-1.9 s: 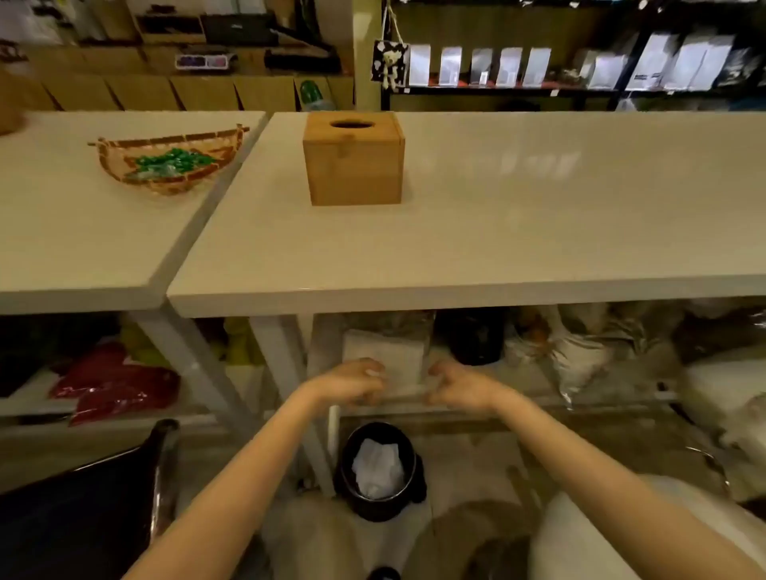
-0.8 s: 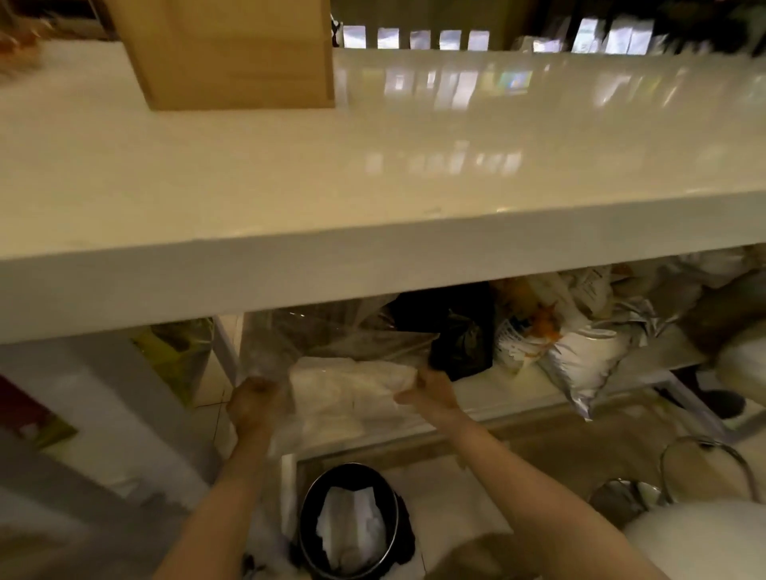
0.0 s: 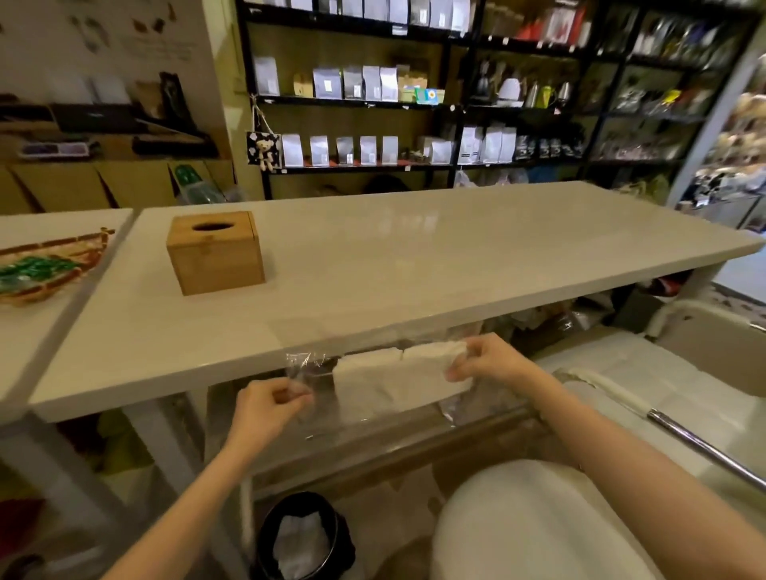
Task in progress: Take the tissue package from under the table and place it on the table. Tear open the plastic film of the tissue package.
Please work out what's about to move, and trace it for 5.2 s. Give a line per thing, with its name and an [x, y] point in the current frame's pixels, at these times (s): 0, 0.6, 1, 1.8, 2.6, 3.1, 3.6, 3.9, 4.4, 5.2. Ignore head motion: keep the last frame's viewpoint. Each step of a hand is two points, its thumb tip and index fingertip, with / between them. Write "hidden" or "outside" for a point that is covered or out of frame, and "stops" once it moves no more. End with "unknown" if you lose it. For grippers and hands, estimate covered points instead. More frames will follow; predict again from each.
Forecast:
clear plastic tissue bag: [377, 380] [352, 241] [341, 257] [325, 260] [322, 253] [340, 264] [345, 264] [345, 262] [341, 255] [365, 288]
stack of white tissues: [369, 383] [336, 282] [342, 274] [337, 288] [337, 288] [337, 288] [337, 288] [337, 288] [337, 273] [343, 275]
stack of white tissues: [433, 371] [407, 278] [405, 271] [397, 290] [397, 290] [397, 290] [397, 290] [397, 290] [392, 280] [364, 256]
left hand: [313, 400]/[316, 395] [290, 266]/[290, 263] [286, 269]/[289, 273] [278, 263]/[281, 271] [258, 210]/[283, 235] [291, 204]/[312, 228] [331, 208]/[370, 233] [339, 224]/[369, 242] [348, 213]/[372, 234] [369, 273]/[358, 246]
right hand: [446, 380]/[448, 369] [421, 253]/[428, 240] [396, 252]/[402, 250] [303, 239]/[301, 233] [303, 214]/[298, 212] [367, 229]/[358, 234] [378, 223]/[370, 222] [384, 217]/[377, 215] [400, 204]/[391, 205] [423, 280]/[409, 273]

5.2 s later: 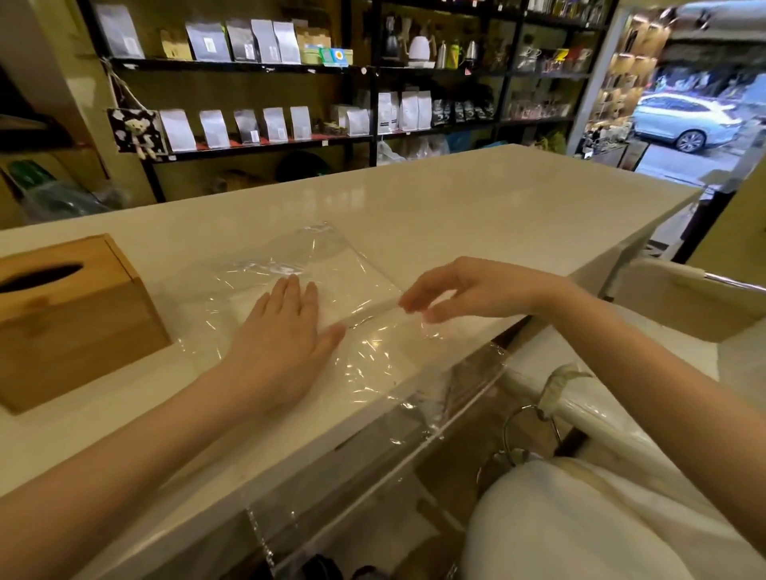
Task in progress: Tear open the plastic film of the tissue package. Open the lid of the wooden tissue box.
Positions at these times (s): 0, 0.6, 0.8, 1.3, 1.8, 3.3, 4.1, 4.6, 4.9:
clear plastic tissue bag: [341, 347] [311, 313] [292, 300] [292, 300] [292, 300] [292, 300] [292, 300] [300, 305] [303, 298]
stack of white tissues: [299, 329] [283, 280] [283, 262] [283, 262] [283, 262] [283, 262] [283, 262] [256, 273] [272, 270]
stack of white tissues: [317, 281] [286, 251] [271, 232] [271, 232] [271, 232] [271, 232] [271, 232] [263, 236] [273, 238]
wooden tissue box lid with oval hole: [38, 279] [38, 279] [38, 279] [38, 279] [37, 280] [12, 216] [6, 211] stops
left hand: [340, 318]/[310, 275] [298, 294]/[276, 261] [295, 278]/[268, 251] [214, 255]/[203, 202] [56, 334]/outside outside [82, 199]/[79, 172] [321, 347]/[327, 311] [361, 330]/[355, 295]
right hand: [423, 317]/[397, 306] [334, 279]/[326, 254] [324, 261]/[317, 245] [206, 283]/[185, 221] [92, 327]/[66, 230] [45, 198]/[85, 234] [205, 233]/[226, 223] [248, 276]/[263, 246] [271, 260]/[268, 232]

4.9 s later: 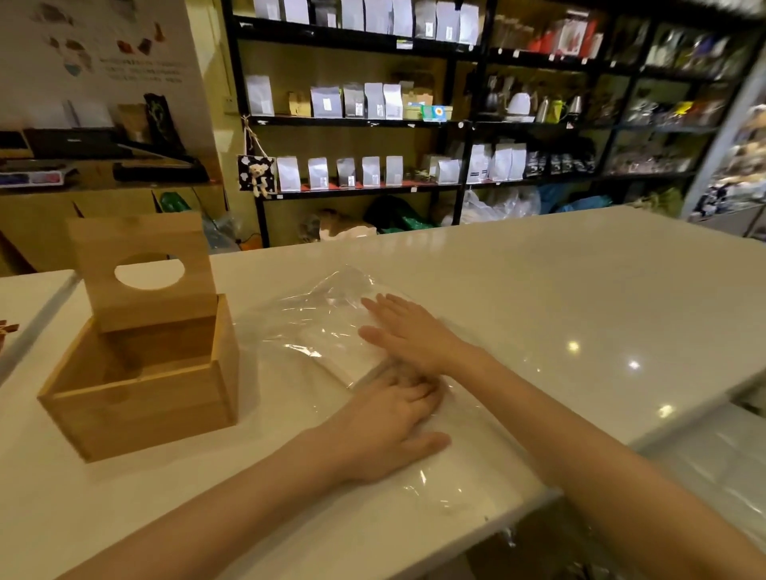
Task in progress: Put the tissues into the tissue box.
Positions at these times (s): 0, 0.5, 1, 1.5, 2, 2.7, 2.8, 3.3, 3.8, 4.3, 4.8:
clear plastic tissue bag: [389, 377] [401, 380] [377, 373] [388, 374] [385, 379] [385, 380] [380, 394] [337, 345] stops
stack of white tissues: [365, 353] [361, 348] [361, 348] [363, 359] [457, 469] [556, 429] [509, 379] [263, 291] [98, 304] [118, 313] [137, 328]
stack of white tissues: [371, 310] [392, 315] stops
left hand: [451, 434]/[444, 383] [452, 405]/[451, 385] [351, 313]/[348, 295] [322, 318]/[317, 318] [312, 353]/[325, 334] [333, 368]/[347, 343] [334, 363]/[343, 338] [243, 272]/[220, 263] [80, 296]/[104, 301] [98, 289]/[101, 301] [115, 308]/[119, 319]
right hand: [362, 331]/[362, 298] [485, 415]/[465, 430] [371, 385]/[358, 338] [362, 386]/[358, 344] [469, 542]/[438, 420] [587, 365]/[562, 367] [548, 324]/[529, 329] [330, 260]/[313, 266] [178, 281]/[172, 290] [185, 299]/[201, 312] [194, 301]/[211, 309]

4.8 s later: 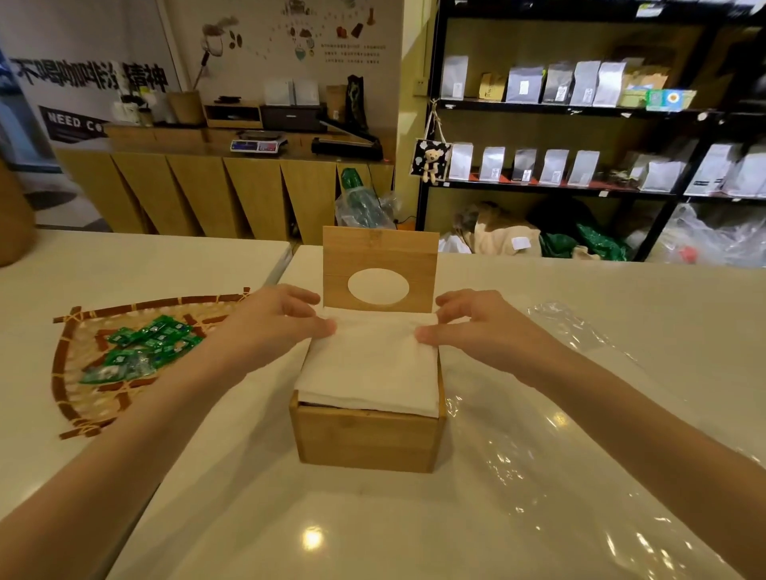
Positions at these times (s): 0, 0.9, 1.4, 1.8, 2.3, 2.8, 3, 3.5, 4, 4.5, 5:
clear plastic tissue bag: [574, 442] [574, 442] [574, 442] [574, 442] [574, 442] [574, 442] [574, 442] [574, 442] [574, 442] [645, 497] [645, 481]
stack of white tissues: [371, 361] [375, 379] [376, 383] [378, 384] [378, 384] [389, 384] stops
left hand: [340, 317]/[337, 325] [340, 359]/[329, 359] [342, 398]/[344, 364] [303, 384]/[320, 367] [352, 371]/[331, 348] [367, 385]/[371, 391] [365, 376]/[372, 388] [662, 368]/[648, 335] outside outside [660, 389]/[662, 374]
right hand: [412, 330]/[421, 338] [426, 354]/[423, 354] [403, 401]/[404, 375] [438, 389]/[424, 370] [408, 370]/[417, 349] [405, 427]/[426, 421] [412, 433]/[440, 429] [650, 423]/[602, 348] outside outside/[731, 523] [722, 520]/[721, 429]

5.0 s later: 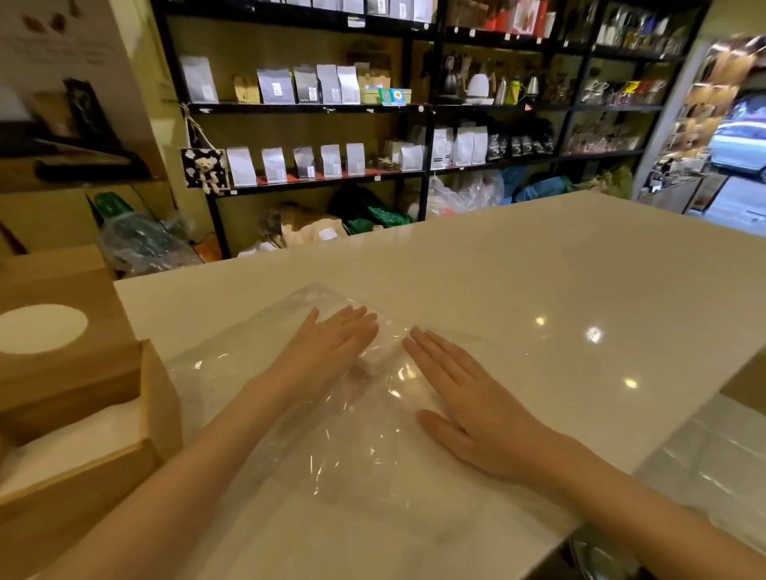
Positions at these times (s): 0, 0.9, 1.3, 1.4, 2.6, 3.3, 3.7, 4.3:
clear plastic tissue bag: [353, 407] [364, 416] [346, 420] [346, 422] [334, 415] [289, 399] stops
stack of white tissues: [371, 341] [371, 343] [371, 344] [371, 345] [549, 527] [386, 321] [129, 336] outside
left hand: [371, 326]/[380, 313] [394, 296]/[401, 283] [336, 330]/[333, 312] [340, 320]/[338, 318] [359, 343]/[359, 336] [340, 280]/[392, 373] [58, 269]/[147, 291] outside
right hand: [416, 406]/[402, 340] [367, 383]/[360, 339] unknown

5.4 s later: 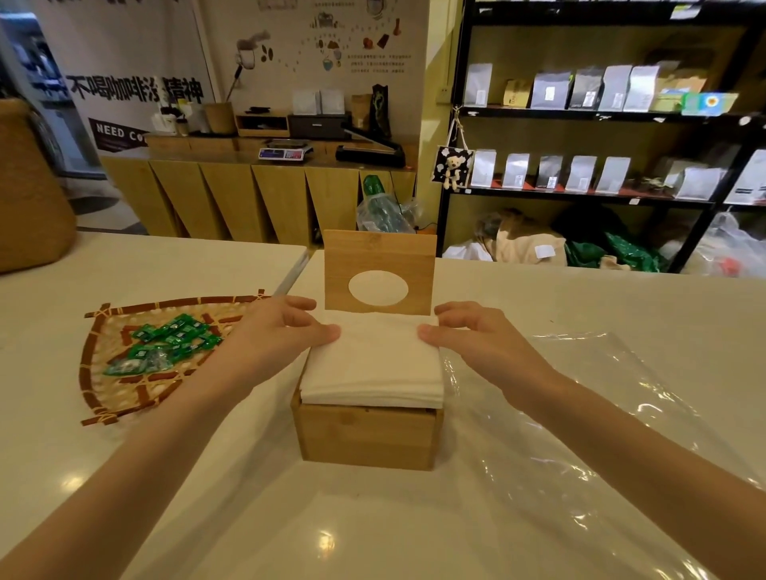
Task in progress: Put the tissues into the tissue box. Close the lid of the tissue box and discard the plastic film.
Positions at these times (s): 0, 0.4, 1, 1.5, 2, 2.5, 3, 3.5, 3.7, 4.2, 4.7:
clear plastic tissue bag: [586, 454] [586, 454] [586, 454] [586, 454] [586, 454] [586, 454] [586, 454] [586, 454] [586, 454] [586, 454] [607, 524]
stack of white tissues: [373, 359] [372, 365] [378, 375] [377, 377] [375, 380] [375, 383] [375, 383] [375, 383] [375, 383] [375, 383] hidden
wooden tissue box lid with oval hole: [378, 285] [378, 285] [378, 285] [378, 285] [378, 285] [383, 286] [386, 287] [377, 346] [376, 356] stops
left hand: [342, 323]/[344, 333] [346, 333]/[333, 341] [353, 357]/[328, 351] [347, 400]/[343, 353] [329, 394]/[339, 368] [362, 302]/[348, 257] [374, 284]/[363, 230] [355, 365]/[362, 338] [347, 402]/[349, 358] [525, 479]/[511, 438] [568, 540]/[503, 430]
right hand: [411, 326]/[414, 326] [407, 333]/[416, 347] [408, 341]/[425, 353] [412, 395]/[416, 361] [430, 395]/[424, 368] [424, 309]/[430, 291] [413, 273]/[405, 228] [415, 385]/[392, 358] [412, 410]/[394, 379] [537, 393]/[516, 356] [737, 479]/[765, 500]

